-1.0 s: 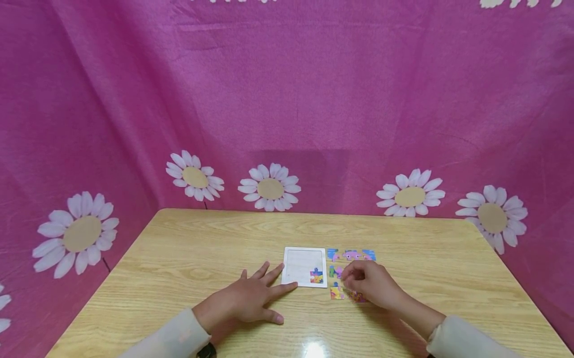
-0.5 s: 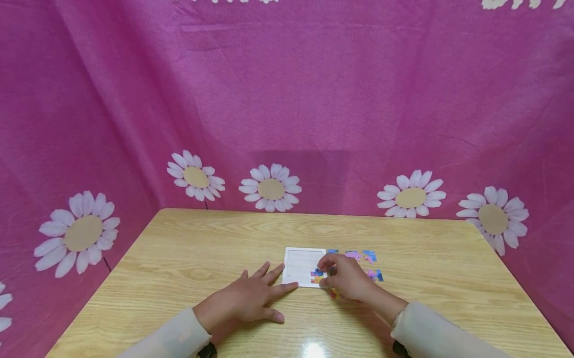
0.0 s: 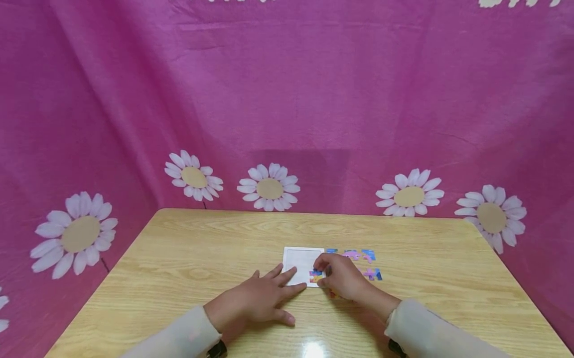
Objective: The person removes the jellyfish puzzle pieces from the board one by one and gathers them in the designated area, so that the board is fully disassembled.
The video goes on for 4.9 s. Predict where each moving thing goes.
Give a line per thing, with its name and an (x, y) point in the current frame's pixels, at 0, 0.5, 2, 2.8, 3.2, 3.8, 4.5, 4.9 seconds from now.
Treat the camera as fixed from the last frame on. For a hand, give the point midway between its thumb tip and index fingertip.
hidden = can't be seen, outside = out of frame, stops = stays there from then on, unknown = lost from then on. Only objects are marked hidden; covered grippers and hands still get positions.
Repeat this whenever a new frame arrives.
blue, pink and yellow corner puzzle piece: (316, 276) (316, 277) (321, 276) (345, 279) (360, 285) (379, 293) stops
right hand: (319, 273) (317, 271) (323, 267) (347, 270) (359, 274) (376, 281) stops

